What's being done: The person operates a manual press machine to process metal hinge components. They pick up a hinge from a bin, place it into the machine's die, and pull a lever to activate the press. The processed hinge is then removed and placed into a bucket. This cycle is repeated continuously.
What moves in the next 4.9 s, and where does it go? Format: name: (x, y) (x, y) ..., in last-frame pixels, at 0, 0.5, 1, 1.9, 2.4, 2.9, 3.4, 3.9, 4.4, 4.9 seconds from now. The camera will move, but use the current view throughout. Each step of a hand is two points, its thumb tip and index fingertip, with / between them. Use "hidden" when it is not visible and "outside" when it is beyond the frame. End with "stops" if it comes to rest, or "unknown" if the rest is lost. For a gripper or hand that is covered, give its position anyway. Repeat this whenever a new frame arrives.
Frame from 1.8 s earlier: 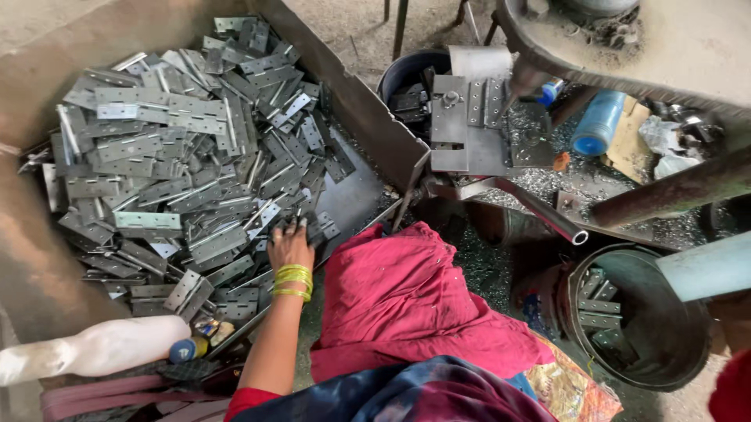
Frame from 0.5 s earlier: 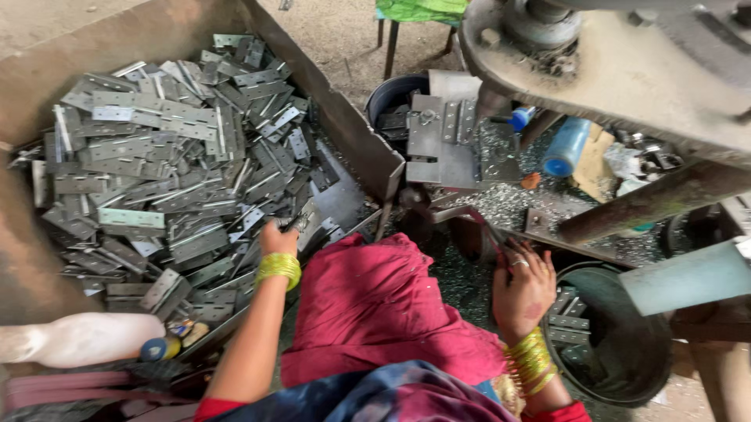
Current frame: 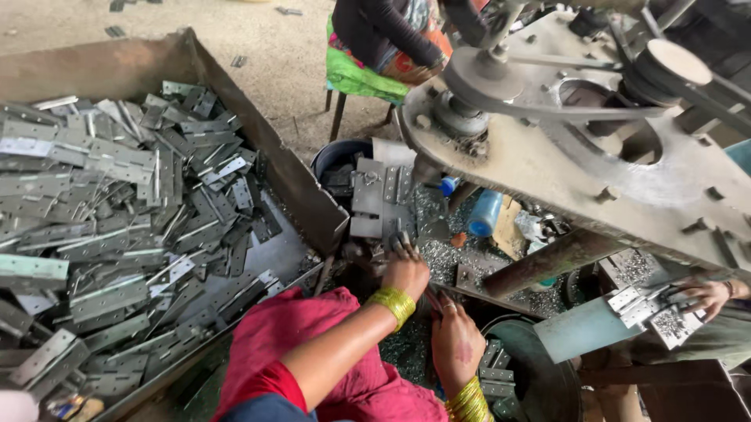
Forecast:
bent metal press lever: (429, 295) (427, 291) (421, 298) (413, 297) (412, 300) (418, 295) (418, 289) (415, 279) (412, 296) (415, 290)
steel hinge: (398, 184) (398, 184) (396, 166) (398, 160) (401, 145) hidden hidden hidden hidden hidden
steel hinge: (399, 232) (395, 206) (392, 196) (393, 190) (398, 176) (390, 238) (399, 222) (390, 209) (387, 207) (390, 190)
left hand: (414, 259)/(410, 243) (406, 231)/(399, 236) (399, 221)/(393, 213) (393, 219)/(387, 209) (400, 204)/(395, 189) (388, 269)/(389, 254) (406, 240)/(397, 232) (408, 227)/(385, 226) (392, 234)/(387, 226) (390, 215)/(386, 208)
right hand: (437, 317)/(444, 300) (440, 319)/(443, 309) (435, 326)/(439, 315) (422, 332)/(433, 320) (420, 327)/(434, 315) (425, 319)/(440, 307) (425, 309)/(434, 302) (431, 299)/(438, 292) (418, 319)/(432, 319) (415, 319)/(431, 320)

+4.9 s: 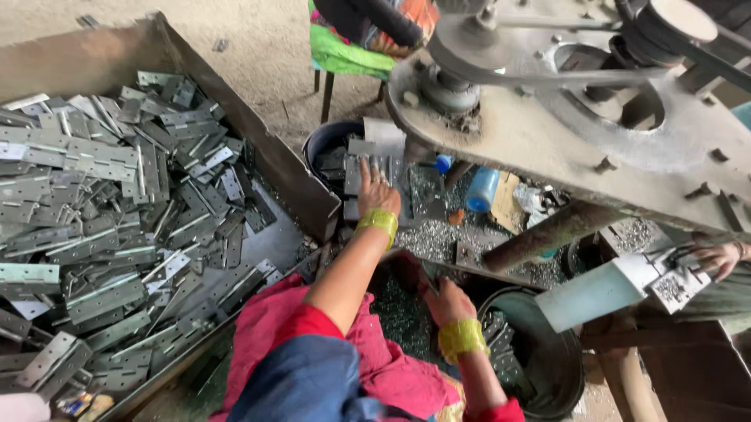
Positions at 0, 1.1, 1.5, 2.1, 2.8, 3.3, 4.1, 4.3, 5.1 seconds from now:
bent metal press lever: (418, 268) (407, 287) (394, 274) (413, 257) (406, 271) (409, 267) (411, 262) (411, 271) (410, 285)
steel hinge: (387, 169) (385, 171) (385, 171) (385, 171) (385, 171) (385, 171) (385, 171) (386, 160) (383, 139)
steel hinge: hidden (252, 278) (244, 281) (390, 211) (383, 218) (337, 208) (385, 206) (388, 195) (386, 198)
left hand: (388, 195)/(384, 188) (262, 285)/(267, 269) (229, 282)/(230, 276) (392, 232)/(383, 221) (396, 238)/(394, 211) (332, 235)/(351, 209) (395, 231)/(381, 212) (397, 218)/(381, 204) (392, 221)/(382, 215)
right hand: (420, 297)/(435, 297) (437, 293)/(445, 285) (414, 265)/(425, 262) (425, 264)/(434, 263) (411, 275)/(427, 271) (415, 273)/(429, 267) (417, 271)/(426, 261) (414, 289)/(423, 284) (411, 306)/(423, 308)

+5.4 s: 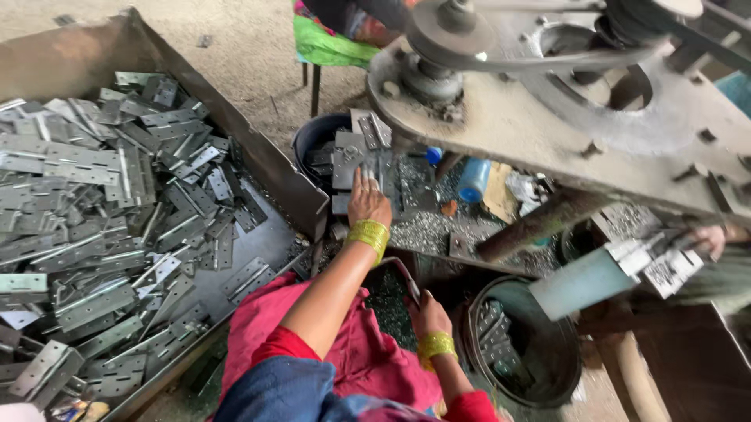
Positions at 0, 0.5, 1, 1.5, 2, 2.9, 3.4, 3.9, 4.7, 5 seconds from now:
bent metal press lever: (406, 277) (405, 268) (405, 263) (404, 256) (410, 277) (407, 268) stops
steel hinge: (379, 171) (376, 161) (378, 149) (377, 171) (383, 202) (376, 190) (380, 189) (378, 176) (373, 152) (366, 154)
left hand: (390, 196)/(376, 181) (381, 192)/(374, 175) (357, 172)/(348, 156) (390, 212)/(371, 183) (400, 215)/(394, 214) (380, 215)/(371, 217) (385, 218)/(375, 224) (383, 205)/(376, 211) (373, 179)/(371, 167) (373, 181)/(368, 165)
right hand: (410, 291)/(423, 291) (410, 292)/(422, 291) (409, 296)/(422, 294) (407, 276)/(425, 274) (409, 290)/(425, 287) (407, 291)/(422, 291) (407, 295)/(420, 295) (410, 295)/(422, 295) (411, 289)/(423, 286) (415, 292)/(426, 290)

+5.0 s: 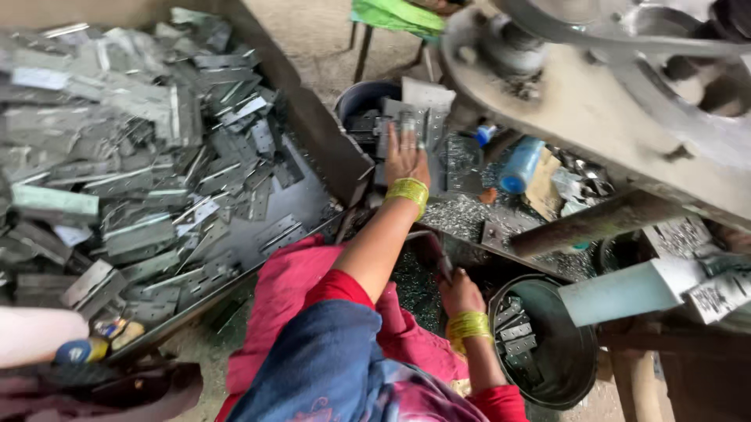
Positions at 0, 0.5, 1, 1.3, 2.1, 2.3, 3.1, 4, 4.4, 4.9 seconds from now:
bent metal press lever: (438, 251) (430, 258) (385, 237) (392, 240) (490, 257) (484, 242) (445, 256) (443, 248) (480, 237) (489, 267)
steel hinge: (414, 127) (420, 133) (425, 130) (425, 130) (425, 130) (425, 130) (430, 107) (430, 89) stops
steel hinge: hidden hidden (274, 221) (281, 220) (421, 181) (422, 174) (421, 147) (425, 125) (427, 169) (429, 166)
left hand: (421, 156)/(417, 138) (418, 172)/(426, 153) (271, 242)/(266, 205) (270, 221)/(277, 215) (433, 188)/(423, 167) (443, 211)/(417, 205) (428, 171)/(422, 158) (427, 151)/(423, 134) (419, 189)/(423, 172) (443, 188)/(437, 190)
right hand: (443, 276)/(454, 276) (434, 286)/(447, 283) (470, 231)/(481, 227) (456, 232)/(468, 231) (472, 245)/(479, 245) (468, 238)/(475, 237) (436, 275)/(451, 273) (437, 271)/(450, 274) (470, 238)/(502, 221) (478, 232)/(507, 221)

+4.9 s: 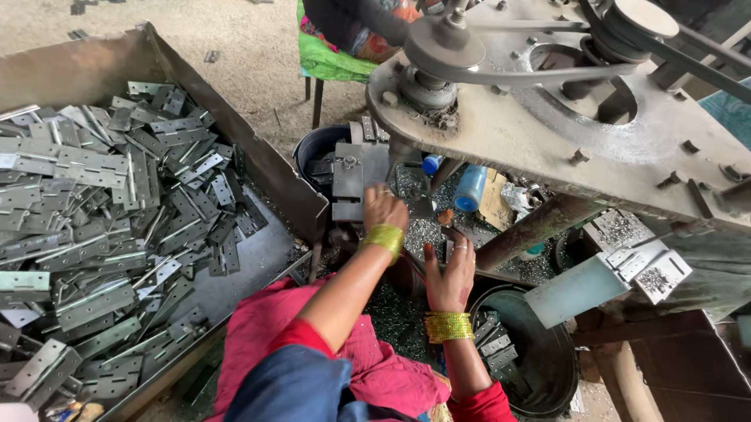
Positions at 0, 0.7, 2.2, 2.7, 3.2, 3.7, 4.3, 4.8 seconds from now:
bent metal press lever: (413, 260) (397, 271) (395, 265) (297, 185) (297, 185) (297, 185) (386, 224) (393, 265)
steel hinge: (385, 195) (377, 187) (373, 157) stops
steel hinge: hidden hidden hidden (184, 202) (217, 232) (337, 240) (370, 186) (367, 184)
left hand: (397, 211)/(392, 214) (381, 197)/(373, 186) (375, 179)/(372, 159) (205, 203)/(194, 192) (230, 239)/(231, 233) (319, 249)/(328, 231) (376, 213)/(371, 218) (376, 210)/(371, 206)
right hand: (428, 244)/(452, 231) (401, 295)/(417, 286) (406, 300)/(416, 302) (417, 217)/(429, 206) (366, 220)/(370, 210) (371, 248)/(382, 222) (412, 256)/(413, 246) (406, 291)/(418, 287)

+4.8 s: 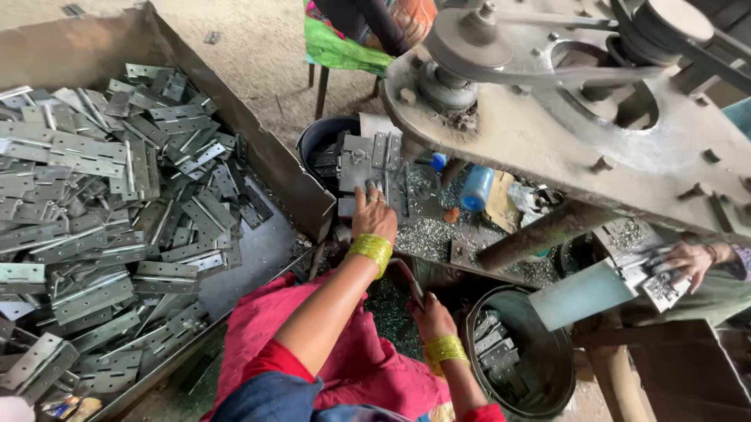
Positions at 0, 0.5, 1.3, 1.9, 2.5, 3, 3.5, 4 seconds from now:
bent metal press lever: (410, 278) (417, 272) (411, 279) (439, 298) (421, 263) (416, 272) (416, 279) (411, 282)
steel hinge: (386, 152) (388, 141) (386, 122) hidden hidden hidden hidden hidden
steel hinge: (381, 188) (382, 173) (383, 156) (396, 204) (387, 182) (385, 179) (385, 166) (384, 158)
left hand: (390, 216)/(384, 210) (385, 194)/(381, 186) (391, 187)/(388, 175) (426, 208)/(418, 200) (391, 213)/(387, 215) (383, 214)/(386, 205) (373, 197)/(377, 179) (388, 189)/(383, 179)
right hand: (416, 299)/(428, 294) (417, 298)/(429, 297) (410, 306)/(422, 305) (436, 272)/(450, 262) (420, 278)/(433, 270) (422, 292)/(432, 292) (422, 294)/(435, 291) (412, 305)/(428, 300)

